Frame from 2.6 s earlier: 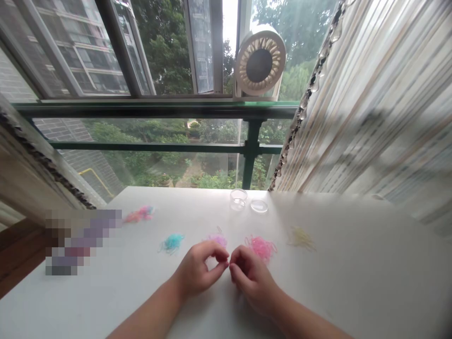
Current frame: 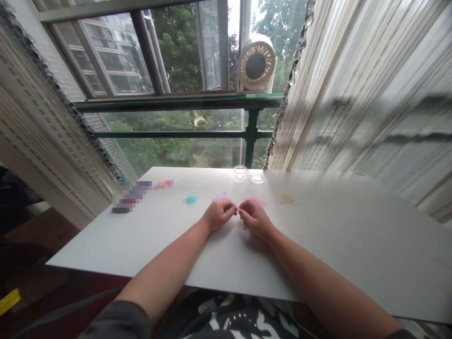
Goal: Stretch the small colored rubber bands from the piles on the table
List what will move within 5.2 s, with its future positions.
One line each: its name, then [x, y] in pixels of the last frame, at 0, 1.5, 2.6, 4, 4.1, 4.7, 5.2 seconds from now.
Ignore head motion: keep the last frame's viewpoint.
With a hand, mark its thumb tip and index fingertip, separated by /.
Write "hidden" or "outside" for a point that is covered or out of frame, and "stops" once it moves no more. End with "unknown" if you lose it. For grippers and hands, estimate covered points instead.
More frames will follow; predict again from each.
small pink rubber band: [238, 210] [260, 199] hidden hidden hidden hidden hidden
left hand: [237, 209]/[237, 213] [233, 206]/[233, 209] [232, 204]/[232, 207] [176, 184]/[179, 181] [176, 184]/[178, 183] [172, 178]/[173, 180] [172, 172]/[174, 173]
right hand: [240, 211]/[241, 212] [263, 198]/[260, 201] [259, 201]/[256, 199] [237, 224]/[238, 229] stops

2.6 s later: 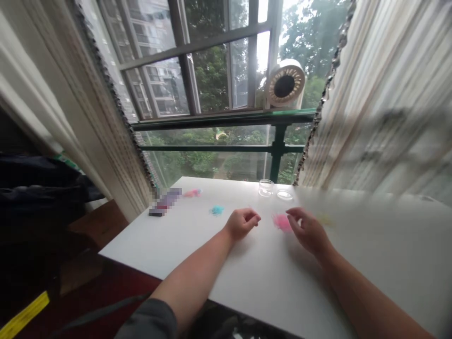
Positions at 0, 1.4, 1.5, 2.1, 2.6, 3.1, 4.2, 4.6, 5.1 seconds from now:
small pale blue rubber band: hidden hidden hidden hidden [201, 183] [262, 202] [268, 225] stops
left hand: [258, 218]/[258, 221] [202, 193]/[204, 190] [202, 193]/[203, 191] [198, 187]/[199, 188] [200, 181]/[201, 182] [259, 205]/[261, 202] [268, 225]/[269, 224] stops
right hand: [288, 218]/[285, 215] [263, 240]/[264, 246] [264, 241]/[264, 246] [264, 240]/[265, 245] [264, 240]/[264, 246] [265, 237]/[263, 238] [269, 228]/[269, 230] [271, 229]/[273, 231] [273, 229]/[274, 231]

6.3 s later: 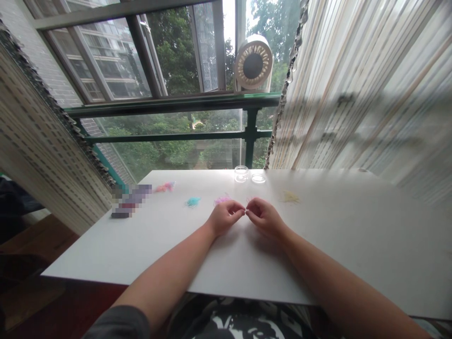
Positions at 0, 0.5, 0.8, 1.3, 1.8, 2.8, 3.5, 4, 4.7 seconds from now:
small pale blue rubber band: [246, 211] [245, 213] [245, 214] [245, 215] [246, 215] [245, 211] [222, 200] [240, 217] [214, 198]
left hand: [244, 212]/[245, 211] [244, 214]/[245, 213] [243, 214]/[243, 214] [244, 216]/[242, 215] [244, 215]/[241, 215] [244, 215]/[243, 214] [224, 201]/[224, 202] [238, 218]/[240, 218] [212, 200]/[214, 201]

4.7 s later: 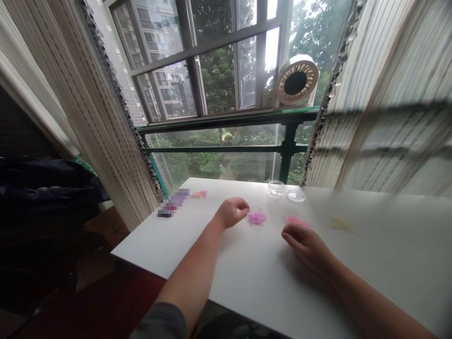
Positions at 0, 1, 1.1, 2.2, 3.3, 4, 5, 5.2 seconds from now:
small pale blue rubber band: [249, 210] [220, 208] [220, 208] hidden hidden hidden hidden hidden
left hand: [247, 212]/[249, 212] [220, 209]/[220, 208] [220, 209]/[220, 209] [224, 215]/[222, 206] [200, 194]/[203, 189] [203, 197]/[207, 191] [204, 191]/[205, 191] [209, 188]/[210, 188]

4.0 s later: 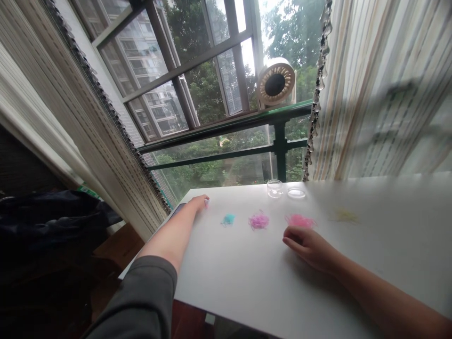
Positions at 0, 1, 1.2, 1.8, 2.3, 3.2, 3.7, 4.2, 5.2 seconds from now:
small colored rubber band: hidden [206, 201] [210, 198] [283, 220] [285, 234] stops
left hand: [205, 207]/[209, 201] [205, 201]/[206, 201] [209, 198]/[210, 197] [282, 221]/[284, 221] [285, 236]/[282, 232] [286, 241]/[284, 239] stops
right hand: [284, 240]/[290, 247] [285, 239]/[289, 246] [284, 239]/[289, 246] [287, 236]/[284, 229] [287, 238]/[284, 232] [289, 238]/[289, 238] stops

